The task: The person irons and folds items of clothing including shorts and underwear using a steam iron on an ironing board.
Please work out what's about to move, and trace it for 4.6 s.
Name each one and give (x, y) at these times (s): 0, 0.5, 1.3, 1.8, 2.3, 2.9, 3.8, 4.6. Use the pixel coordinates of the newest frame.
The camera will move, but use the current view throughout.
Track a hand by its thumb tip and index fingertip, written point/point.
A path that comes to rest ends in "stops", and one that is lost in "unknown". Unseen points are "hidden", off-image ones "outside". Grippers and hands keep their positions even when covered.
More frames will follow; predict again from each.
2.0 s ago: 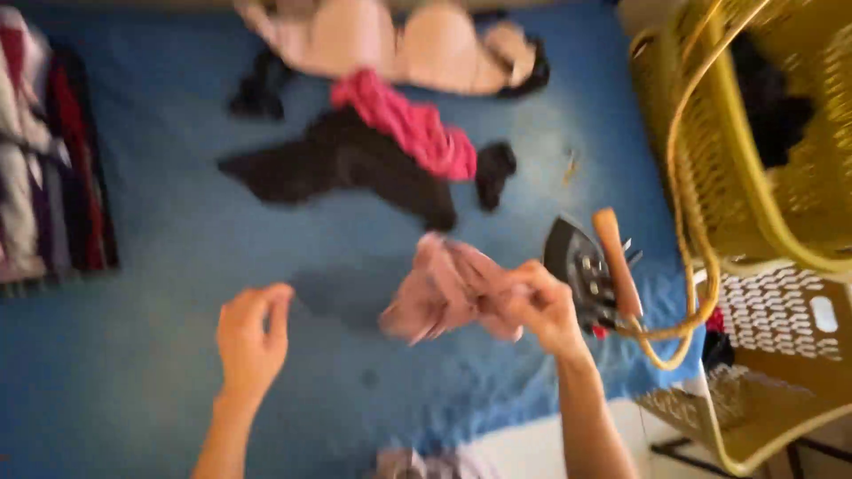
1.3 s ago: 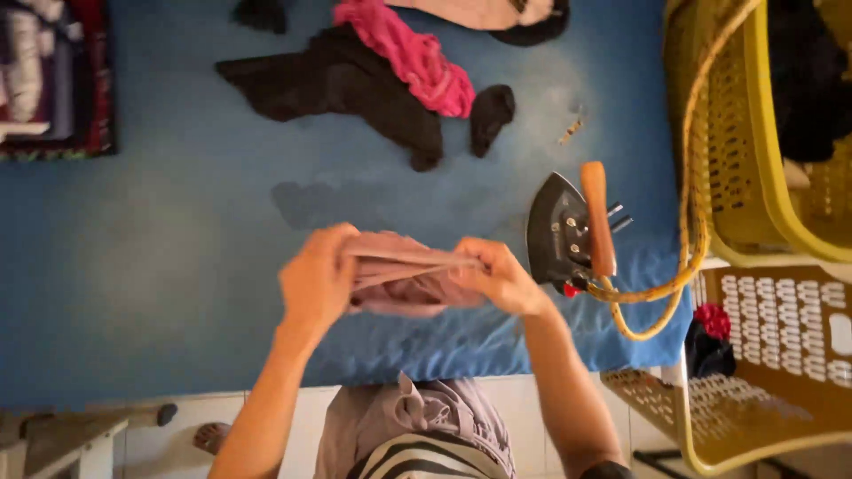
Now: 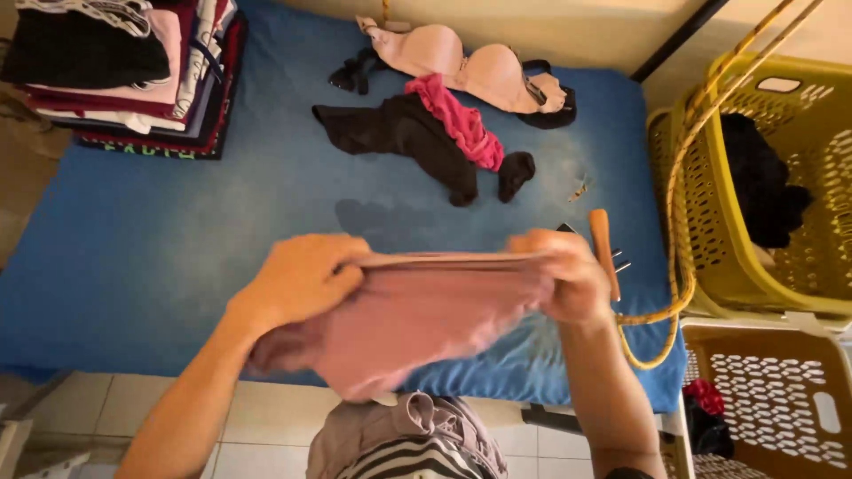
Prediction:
dusty pink underwear: (406, 313) (406, 107) (410, 303) (408, 255) (408, 262) (401, 251) (410, 260) (400, 271)
steam iron with wooden handle: (596, 253) (596, 253) (596, 253) (596, 253) (569, 262) (403, 275) (551, 270) (556, 241)
left hand: (353, 272)/(371, 267) (300, 209)/(272, 160) (293, 272)/(281, 254) (298, 201)/(290, 206) (335, 337)/(331, 307) (328, 319)/(303, 289) (352, 322)/(356, 311) (373, 284)/(384, 293)
right hand: (532, 274)/(523, 279) (542, 226)/(543, 191) (542, 296)/(561, 295) (548, 222)/(551, 214) (582, 274)/(605, 268) (420, 283)/(438, 273) (552, 277)/(568, 256) (438, 236)/(430, 226)

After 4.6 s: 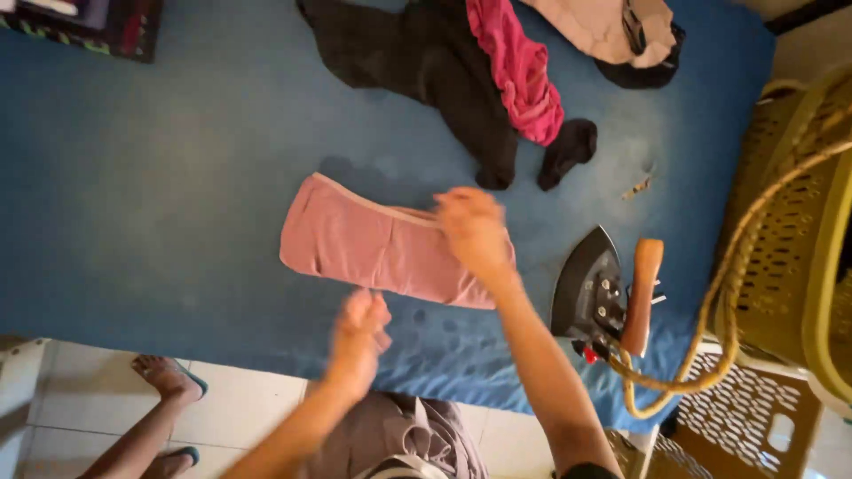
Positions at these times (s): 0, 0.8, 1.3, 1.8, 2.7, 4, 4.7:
dusty pink underwear: (393, 249) (416, 259) (416, 259) (416, 259) (433, 259) outside hidden
hot pink underwear: (516, 69) (516, 69) (516, 69) (516, 69) (516, 69) (495, 20) (458, 288)
steam iron with wooden handle: (603, 295) (603, 295) (603, 295) (436, 277) (581, 274) stops
left hand: (354, 285)/(368, 291) (385, 301)/(355, 278) (356, 242)/(329, 215) (285, 308)/(277, 290) (404, 207)/(399, 192) outside (382, 274)/(355, 276)
right hand: (449, 219)/(441, 204) (475, 294)/(478, 269) (549, 286)/(590, 265) (458, 263)/(474, 258) (482, 291)/(529, 298) (493, 64)/(523, 49) (530, 297)/(525, 286)

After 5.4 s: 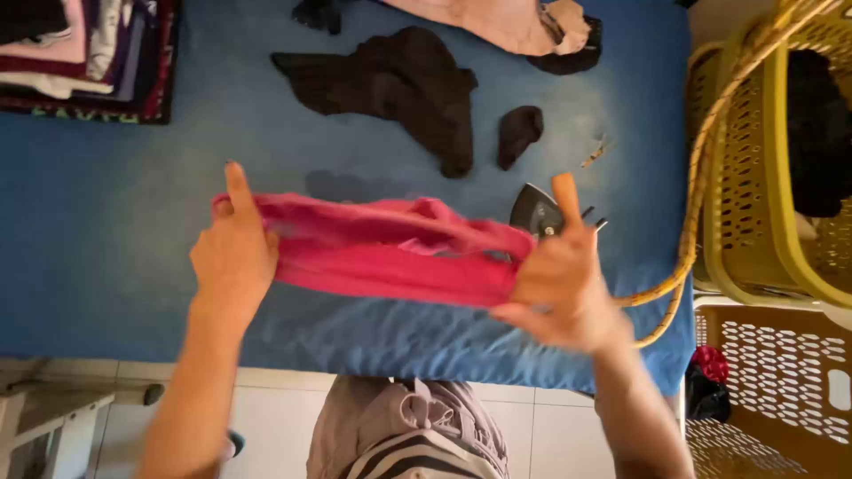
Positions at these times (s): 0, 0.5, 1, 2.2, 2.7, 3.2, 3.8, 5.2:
hot pink underwear: (386, 250) (395, 296) (376, 243) (367, 263) (376, 235) (461, 163) (413, 238) (398, 265)
steam iron with wooden handle: (549, 221) (549, 221) (549, 221) (549, 221) (549, 221) (549, 221) (549, 221) (390, 188)
left hand: (273, 236)/(243, 181) (268, 322)/(275, 320) (255, 209)/(251, 201) (258, 343)/(253, 332) (359, 203)/(348, 185) (442, 123)/(432, 99) (403, 272)/(397, 240) (216, 290)/(209, 280)
right hand: (486, 313)/(509, 305) (480, 311)/(480, 307) (487, 314)/(511, 281) (514, 321)/(505, 312) (466, 265)/(455, 274) (507, 219)/(516, 220) (416, 252)/(418, 227) (413, 195)/(422, 202)

